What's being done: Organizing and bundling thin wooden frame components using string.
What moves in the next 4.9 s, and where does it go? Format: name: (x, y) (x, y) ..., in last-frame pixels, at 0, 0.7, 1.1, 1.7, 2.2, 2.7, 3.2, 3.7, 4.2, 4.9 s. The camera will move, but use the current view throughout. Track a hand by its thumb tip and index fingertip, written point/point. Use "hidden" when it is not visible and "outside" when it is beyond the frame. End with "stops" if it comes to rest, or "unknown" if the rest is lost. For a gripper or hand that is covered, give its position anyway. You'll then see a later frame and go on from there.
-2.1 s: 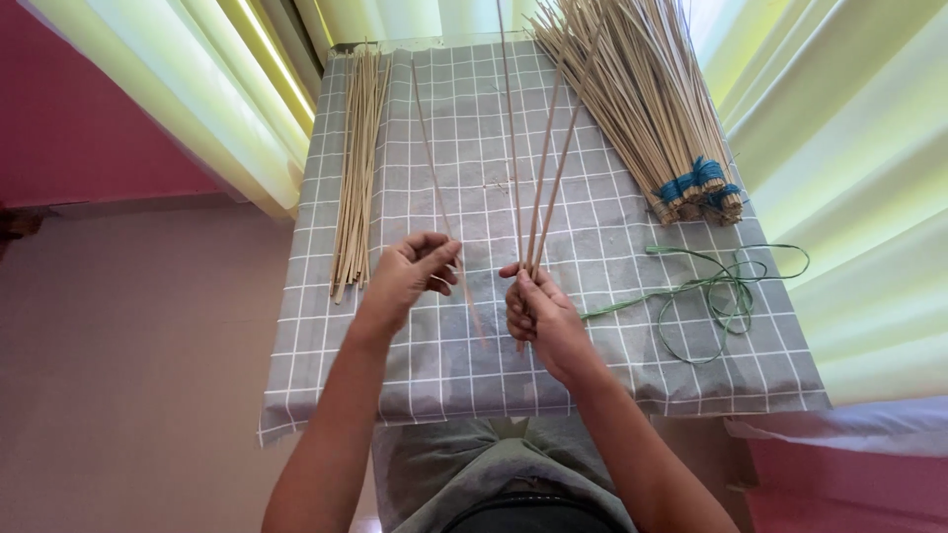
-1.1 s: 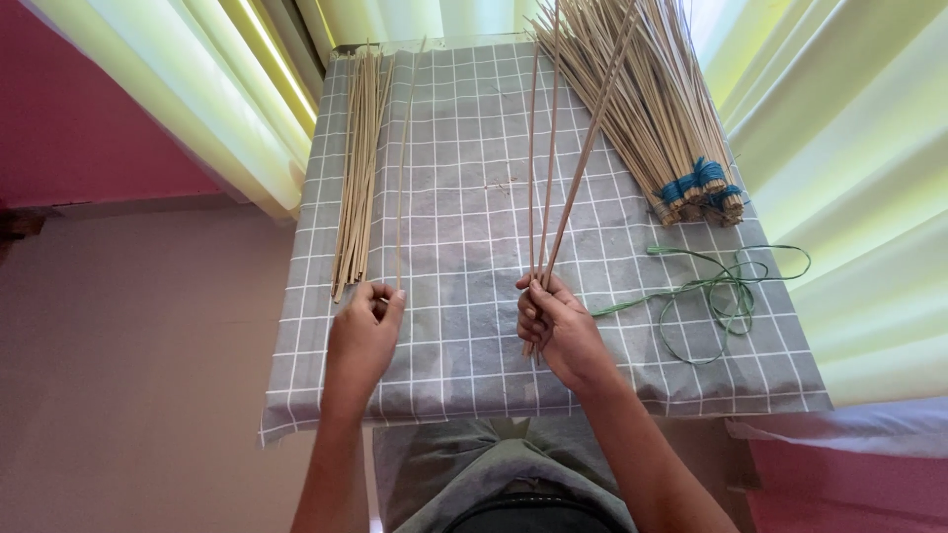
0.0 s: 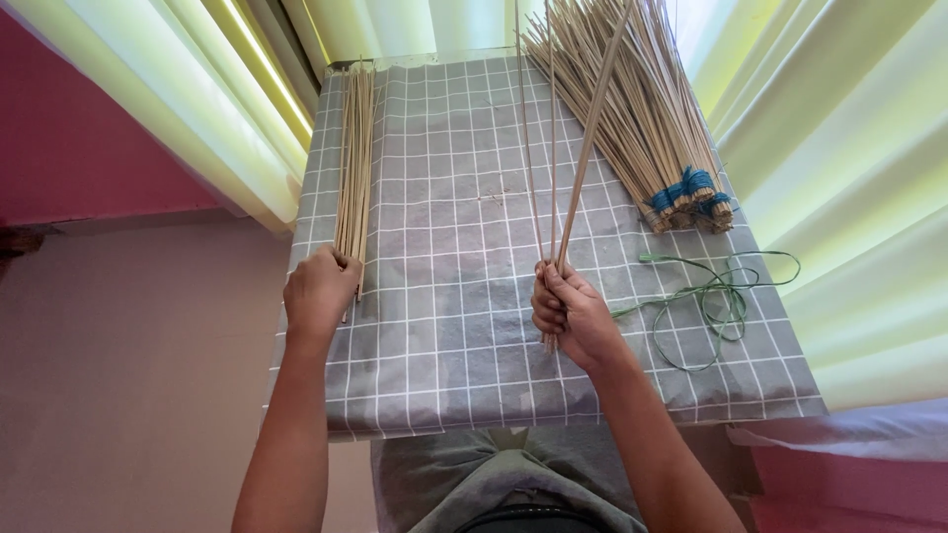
bunch of thin wooden sticks: (569, 181) (528, 186) (566, 187) (565, 190) (527, 193) (577, 190) (575, 193) (525, 195) (455, 202) (397, 182)
left hand: (348, 264)/(344, 274) (498, 312)/(499, 319) (342, 248)/(326, 247) (345, 254)/(338, 251) (505, 320)/(496, 312) (338, 249)/(329, 254) (342, 249)/(339, 254) (487, 307)/(489, 304) (474, 228)/(507, 214) (436, 209)/(457, 255)
right hand: (553, 262)/(540, 271) (511, 277)/(502, 297) (557, 258)/(540, 282) (556, 259)/(539, 281) (508, 276)/(493, 287) (556, 265)/(543, 284) (554, 269)/(543, 286) (510, 268)/(487, 274) (492, 303)/(485, 329) (557, 283)/(533, 292)

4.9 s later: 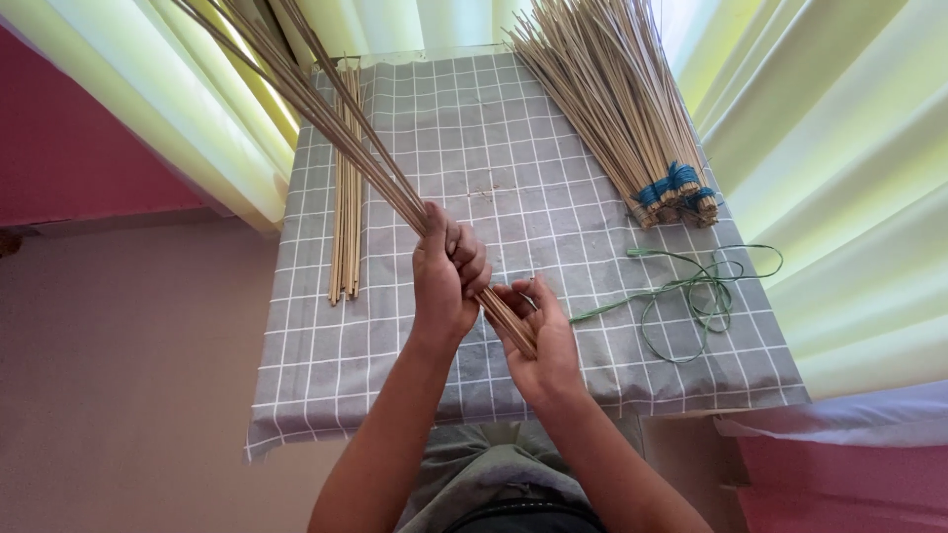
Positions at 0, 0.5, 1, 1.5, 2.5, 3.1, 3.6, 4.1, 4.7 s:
bunch of thin wooden sticks: (382, 178) (432, 179) (512, 160) (519, 156) (498, 160) (520, 157) (524, 159) (517, 162) (514, 160)
thin wooden stick: hidden hidden hidden hidden (470, 197) (461, 158) (486, 159) hidden hidden
thin wooden stick: hidden hidden hidden hidden hidden hidden (405, 161) (493, 169) hidden
left hand: (421, 204)/(443, 250) (461, 208)/(490, 229) (357, 253)/(343, 264) (364, 267)/(360, 277) (429, 278)/(428, 287) (347, 257)/(342, 267) (410, 253)/(406, 255) (496, 275)/(485, 273) (358, 261)/(343, 268)
right hand: (543, 277)/(521, 286) (484, 314)/(480, 317) (514, 267)/(526, 288) (512, 249)/(516, 269) (483, 251)/(480, 261) (504, 239)/(493, 252) (513, 232)/(496, 248) (490, 245)/(483, 255) (505, 241)/(497, 259)

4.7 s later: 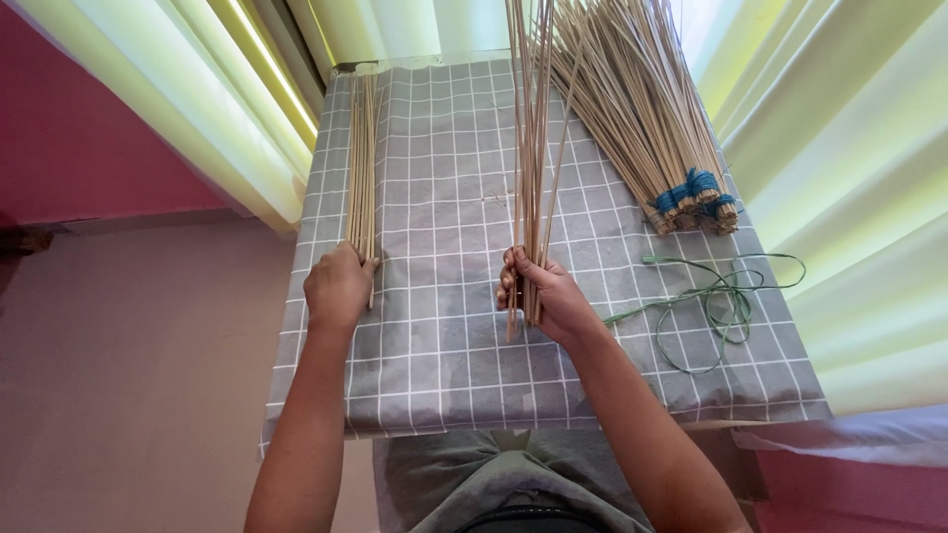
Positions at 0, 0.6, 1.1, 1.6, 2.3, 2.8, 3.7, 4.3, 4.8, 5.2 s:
thin wooden stick: hidden (387, 183) (426, 187) hidden hidden hidden hidden hidden hidden hidden
thin wooden stick: hidden hidden (405, 190) (405, 190) (405, 187) (509, 186) hidden hidden hidden hidden
thin wooden stick: hidden hidden hidden hidden hidden hidden (371, 187) (555, 202) hidden hidden
left hand: (372, 263)/(358, 270) (364, 266)/(359, 270) (373, 274)/(374, 276) (458, 273)/(456, 284) (368, 279)/(361, 284) (507, 301)/(501, 305) (373, 276)/(372, 282) (455, 281)/(455, 285) (368, 274)/(361, 280) (380, 264)/(377, 268)

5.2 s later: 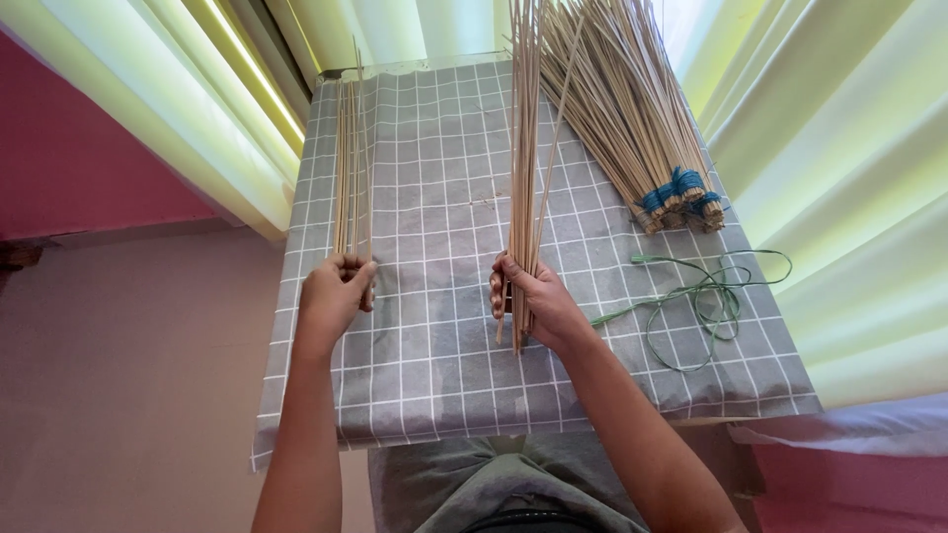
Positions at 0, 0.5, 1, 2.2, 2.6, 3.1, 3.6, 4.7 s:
thin wooden stick: (366, 178) (487, 177) (495, 178) hidden hidden hidden hidden hidden
thin wooden stick: hidden hidden hidden (365, 180) (416, 154) (493, 171) hidden hidden
left hand: (370, 268)/(368, 272) (485, 287)/(477, 281) (493, 291)/(484, 284) (358, 281)/(350, 288) (410, 270)/(410, 269) (490, 294)/(486, 291) (398, 258)/(393, 265) (329, 255)/(319, 257)

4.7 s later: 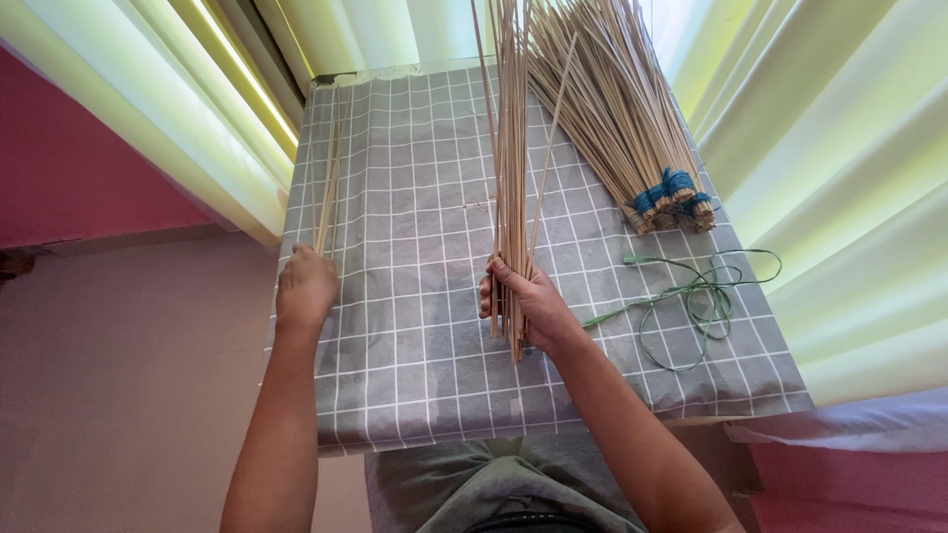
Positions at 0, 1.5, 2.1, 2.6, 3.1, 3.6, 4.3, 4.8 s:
bunch of thin wooden sticks: (511, 178) (513, 186) (523, 186) (531, 185) (537, 184) (475, 195) (463, 144) (457, 162)
thin wooden stick: (329, 185) (499, 208) hidden hidden hidden hidden hidden hidden
thin wooden stick: hidden (332, 203) (323, 193) (503, 197) (581, 163) hidden hidden hidden
left hand: (321, 260)/(310, 263) (487, 305)/(490, 309) (318, 268)/(314, 277) (475, 297)/(472, 299) (329, 238)/(310, 231) (457, 200)/(468, 159) (514, 139)/(513, 171) (502, 174)/(484, 227)
right hand: (497, 259)/(493, 270) (487, 265)/(492, 273) (499, 255)/(490, 263) (509, 247)/(487, 242) (509, 250)/(501, 260) (478, 289)/(469, 298) (483, 268)/(478, 258) (484, 285)/(482, 269)

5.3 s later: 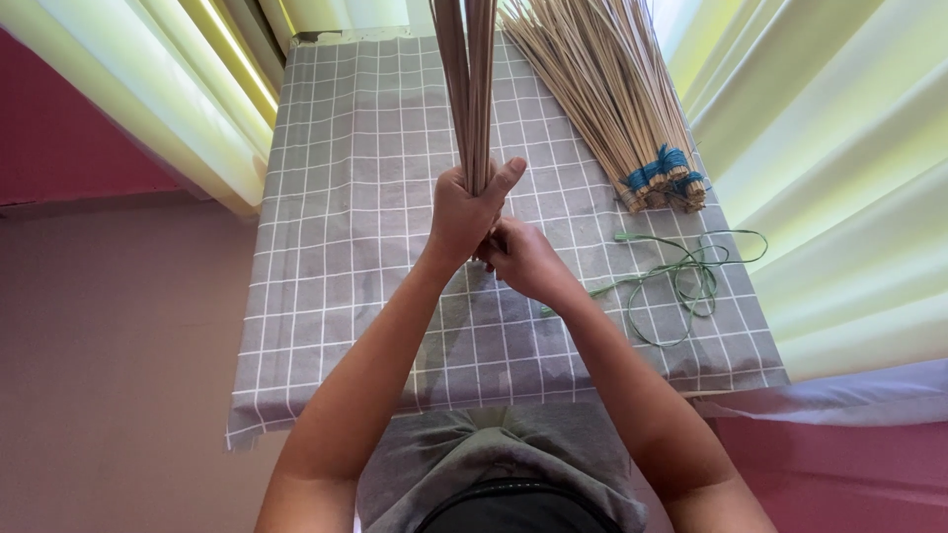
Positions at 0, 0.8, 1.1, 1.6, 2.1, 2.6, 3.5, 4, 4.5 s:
bunch of thin wooden sticks: (472, 133) (446, 145) (446, 204) (313, 366) (330, 384) (328, 379) (344, 374) (354, 376) (347, 372)
green string: (684, 274) (684, 274) (684, 274) (688, 271) (691, 271) (684, 270) (683, 234) (679, 67) (642, 109)
left hand: (514, 154)/(494, 199) (418, 171)/(442, 214) (346, 288)/(336, 306) (232, 350)/(206, 408) (262, 365)/(232, 418) (255, 362)/(224, 420) (264, 360)/(234, 420) (270, 365)/(242, 423) (272, 359)/(246, 420)
right hand: (485, 252)/(483, 255) (573, 262)/(569, 241) (610, 303)/(603, 280) (621, 297)/(615, 288) (628, 301)/(617, 275) (686, 288)/(678, 224) (705, 232)/(705, 205) (678, 78)/(688, 56) (661, 100)/(694, 78)

